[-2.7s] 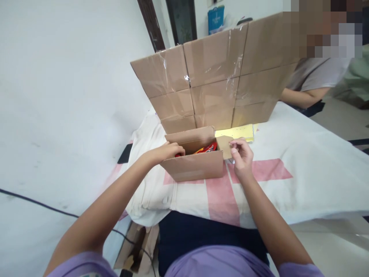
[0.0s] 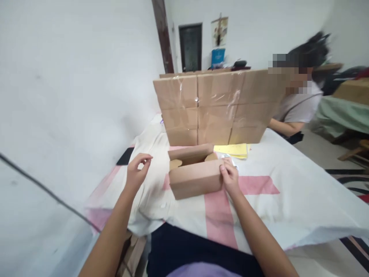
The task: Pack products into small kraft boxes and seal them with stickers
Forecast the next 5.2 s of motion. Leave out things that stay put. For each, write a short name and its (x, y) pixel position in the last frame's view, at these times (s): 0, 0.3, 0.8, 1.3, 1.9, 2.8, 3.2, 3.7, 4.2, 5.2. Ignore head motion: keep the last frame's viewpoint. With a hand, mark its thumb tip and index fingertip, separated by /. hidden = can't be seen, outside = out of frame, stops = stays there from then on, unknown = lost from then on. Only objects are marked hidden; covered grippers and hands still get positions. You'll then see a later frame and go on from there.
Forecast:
left hand: (151, 162)/(154, 161) (152, 181)/(155, 177) (185, 175)/(184, 157) (191, 181)/(192, 162) (189, 177)/(190, 159) (190, 176)/(189, 158) (190, 176)/(190, 158) (191, 176)/(189, 158) (191, 176)/(188, 158) (175, 171)/(175, 162)
right hand: (222, 166)/(222, 175) (220, 165)/(219, 158) (222, 167)/(225, 153) (238, 166)/(236, 168) (230, 165)/(233, 165) (235, 169)/(238, 172) (239, 172)/(238, 175) (246, 168)/(246, 175) (234, 170)/(243, 171) (223, 179)/(233, 182)

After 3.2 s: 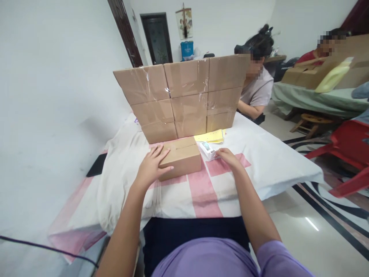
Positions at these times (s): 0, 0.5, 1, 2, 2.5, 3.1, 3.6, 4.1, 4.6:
clear tape strip: hidden hidden hidden (199, 163) (166, 197) (166, 167) (165, 147) (177, 146) (179, 146)
left hand: (172, 167)/(169, 150) (172, 166)/(168, 149) (173, 166)/(167, 149) (154, 163)/(152, 155) (173, 193)/(175, 193) (171, 205)/(174, 206) (172, 143)/(173, 145) (180, 143)/(181, 143) (181, 145)/(181, 145)
right hand: (216, 154)/(216, 156) (222, 149)/(222, 155) (212, 153)/(220, 152) (201, 160)/(210, 162) (176, 194)/(186, 195) (183, 146)/(179, 137) (186, 149)/(181, 144) stops

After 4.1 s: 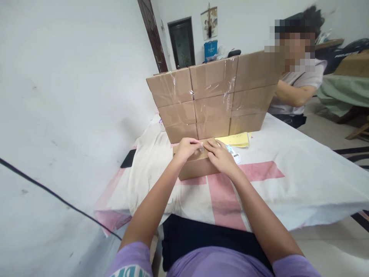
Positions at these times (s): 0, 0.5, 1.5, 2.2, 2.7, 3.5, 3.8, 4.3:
small blue-white sticker: hidden hidden hidden hidden (190, 190) (228, 168) (216, 172) (212, 171)
left hand: (202, 145)/(203, 146) (202, 147)/(202, 147) (203, 143)/(199, 142) (170, 207)/(173, 203) (185, 194)/(189, 191) (199, 162)/(198, 147) (189, 172)/(189, 157) (188, 168)/(190, 159)
right hand: (209, 152)/(202, 145) (209, 152)/(203, 145) (209, 154)/(203, 156) (209, 154)/(203, 153) (194, 198)/(191, 189) (229, 168)/(229, 172) (218, 172)/(219, 175) (211, 172)/(212, 174)

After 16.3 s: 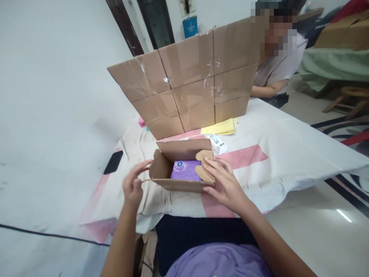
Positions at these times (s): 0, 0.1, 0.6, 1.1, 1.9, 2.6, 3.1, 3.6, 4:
small kraft box: (183, 168) (183, 169) (183, 172) (186, 174) (194, 168) (186, 171) (193, 167) (192, 169) (189, 171)
left hand: (135, 175)/(147, 163) (138, 191)/(158, 174) (160, 170)/(147, 150) (174, 173)/(181, 163) (206, 175)/(204, 158) (182, 179)/(185, 169) (160, 172)/(163, 166) (155, 173)/(159, 170) (155, 177)/(162, 175)
right hand: (205, 185)/(204, 166) (205, 184)/(202, 167) (205, 167)/(214, 143) (207, 168)/(206, 156) (224, 159)/(216, 152) (213, 162)/(207, 154) (217, 162)/(210, 153) (214, 162)/(208, 154) (213, 162)/(206, 153)

